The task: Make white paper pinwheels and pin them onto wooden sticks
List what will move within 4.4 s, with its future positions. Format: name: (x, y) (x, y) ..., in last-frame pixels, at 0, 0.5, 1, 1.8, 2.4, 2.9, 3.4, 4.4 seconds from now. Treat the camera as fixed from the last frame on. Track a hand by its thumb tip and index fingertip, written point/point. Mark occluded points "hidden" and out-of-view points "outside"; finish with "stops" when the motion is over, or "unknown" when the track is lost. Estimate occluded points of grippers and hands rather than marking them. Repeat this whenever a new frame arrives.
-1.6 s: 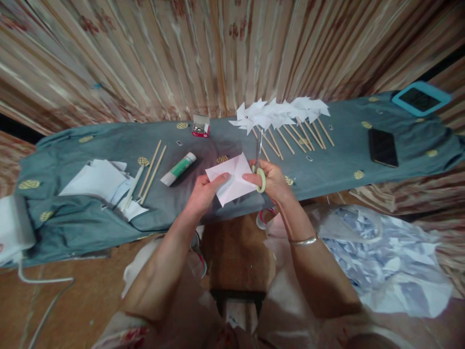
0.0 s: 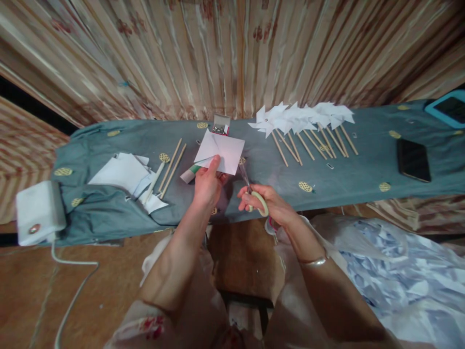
white paper square: (219, 152) (223, 153) (230, 157) (233, 157) (232, 156) (232, 156) (234, 156) (237, 158)
left hand: (222, 153)/(221, 158) (232, 163)/(225, 162) (237, 167)/(230, 165) (238, 167)/(232, 165) (239, 167)/(232, 162) (237, 167)/(232, 162) (239, 168)/(234, 164) (241, 169)/(235, 166)
right hand: (238, 195)/(241, 198) (239, 201)/(241, 207) (242, 202)/(243, 206) (242, 201)/(245, 207) (240, 204)/(244, 207) stops

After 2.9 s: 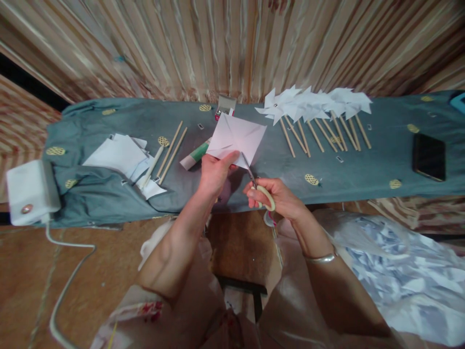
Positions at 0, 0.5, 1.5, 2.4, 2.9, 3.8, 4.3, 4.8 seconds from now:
white paper square: (237, 141) (238, 141) (241, 143) (240, 144) (238, 142) (246, 165) stops
scissors with pale green handles: (255, 184) (255, 183) (255, 182) (254, 181) (257, 186) (282, 164) stops
left hand: (241, 153)/(235, 149) (244, 154)/(237, 151) (245, 156)/(239, 153) (245, 156)/(239, 154) (244, 153)/(237, 150) (245, 171)/(241, 160) (247, 176)/(252, 163) (250, 181)/(251, 168)
right hand: (242, 195)/(247, 198) (242, 194)/(247, 195) (241, 194)/(247, 195) (241, 192)/(246, 195) (245, 199)/(250, 200) (284, 173)/(292, 159) (280, 164)/(275, 159) (261, 176)/(254, 172)

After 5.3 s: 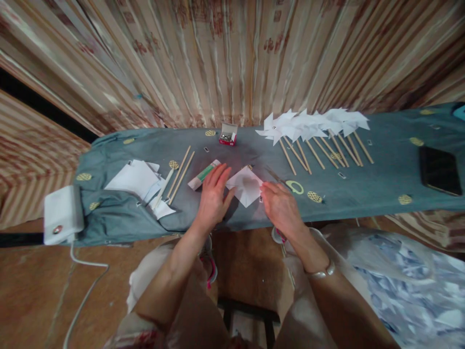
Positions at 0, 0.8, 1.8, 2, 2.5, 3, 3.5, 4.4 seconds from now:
green and white glue stick: (204, 174) (232, 177) (285, 169) (283, 167) (270, 169) (262, 171) (259, 170) (255, 171)
white glue stick cap: (193, 184) (218, 193) (215, 178) (210, 178) (201, 178) stops
left hand: (235, 188)/(232, 170) (226, 184)/(228, 190) (223, 180)/(223, 168) (223, 180)/(230, 166) (252, 208)/(254, 194) stops
right hand: (263, 193)/(258, 189) (248, 188)/(245, 184) (279, 172)/(275, 173) (270, 174)/(271, 175) (254, 179)/(260, 178) (248, 182)/(256, 177) (246, 182)/(253, 178) (245, 184)/(249, 179)

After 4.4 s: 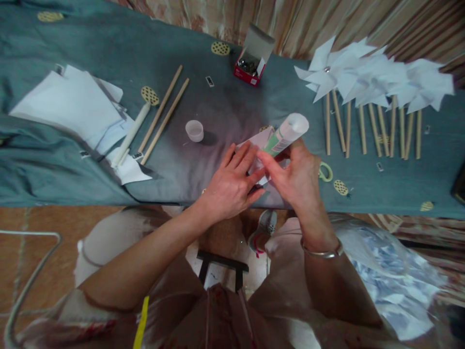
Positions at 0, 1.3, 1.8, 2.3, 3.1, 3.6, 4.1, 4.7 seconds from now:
green and white glue stick: (282, 138) (288, 147) (293, 143) (295, 138) (289, 135) (288, 138) (294, 143) (294, 132)
right hand: (262, 154)/(268, 147) (263, 161)/(271, 156) (266, 159)/(274, 156) (267, 154)/(275, 151) (263, 152)/(270, 147) (261, 157)/(270, 153) (266, 160)/(274, 156) (266, 151)/(274, 145)

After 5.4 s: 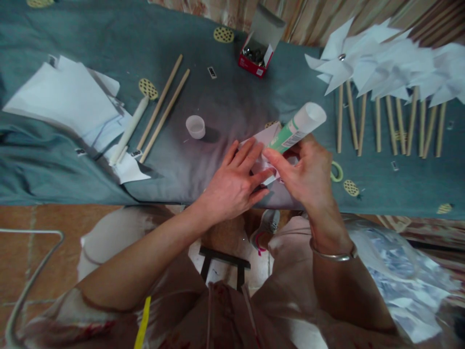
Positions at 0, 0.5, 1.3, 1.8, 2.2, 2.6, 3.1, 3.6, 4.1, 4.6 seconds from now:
green and white glue stick: (296, 130) (304, 132) (348, 120) (344, 132) (331, 136) (329, 136) (315, 140) (306, 143) (293, 144) (248, 124)
white glue stick cap: (195, 126) (195, 126) (195, 126) (203, 129) (266, 147) (270, 146) (265, 151) (262, 154) (258, 154) (221, 143)
left hand: (267, 191)/(272, 173) (266, 191)/(274, 174) (250, 161)/(262, 125) (216, 136)/(212, 117) (273, 153)/(263, 136) (275, 158)/(270, 132) (272, 161)/(268, 141) (274, 163)/(270, 141) (271, 162)/(265, 145) (236, 144)/(231, 132)
right hand: (267, 153)/(275, 145) (273, 153)/(282, 148) (353, 110)/(334, 123) (346, 127)/(333, 134) (346, 130)/(332, 133) (344, 131)/(324, 138) (331, 137)/(315, 143) (313, 142)/(299, 148) (288, 144)/(279, 150) (280, 141)/(274, 138)

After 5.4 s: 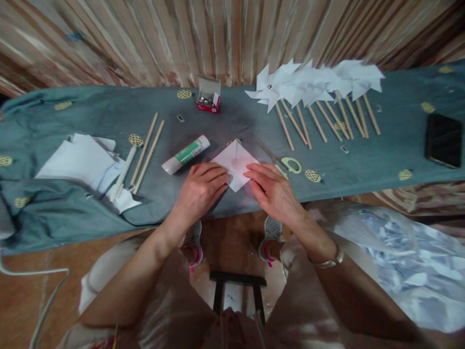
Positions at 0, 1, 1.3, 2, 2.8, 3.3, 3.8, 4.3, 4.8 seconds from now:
white paper square: (236, 165) (237, 164) (239, 164) (238, 177) (237, 176) stops
left hand: (229, 186)/(234, 179) (230, 186)/(234, 178) (228, 184)/(232, 179) (238, 199)/(241, 196) stops
right hand: (253, 183)/(241, 178) (255, 188)/(248, 180) (255, 185)/(249, 176) (247, 194)/(244, 196) (246, 191)/(245, 194) (247, 192)/(245, 194) (248, 191)/(243, 193) (248, 193)/(234, 188) (246, 194)/(233, 188)

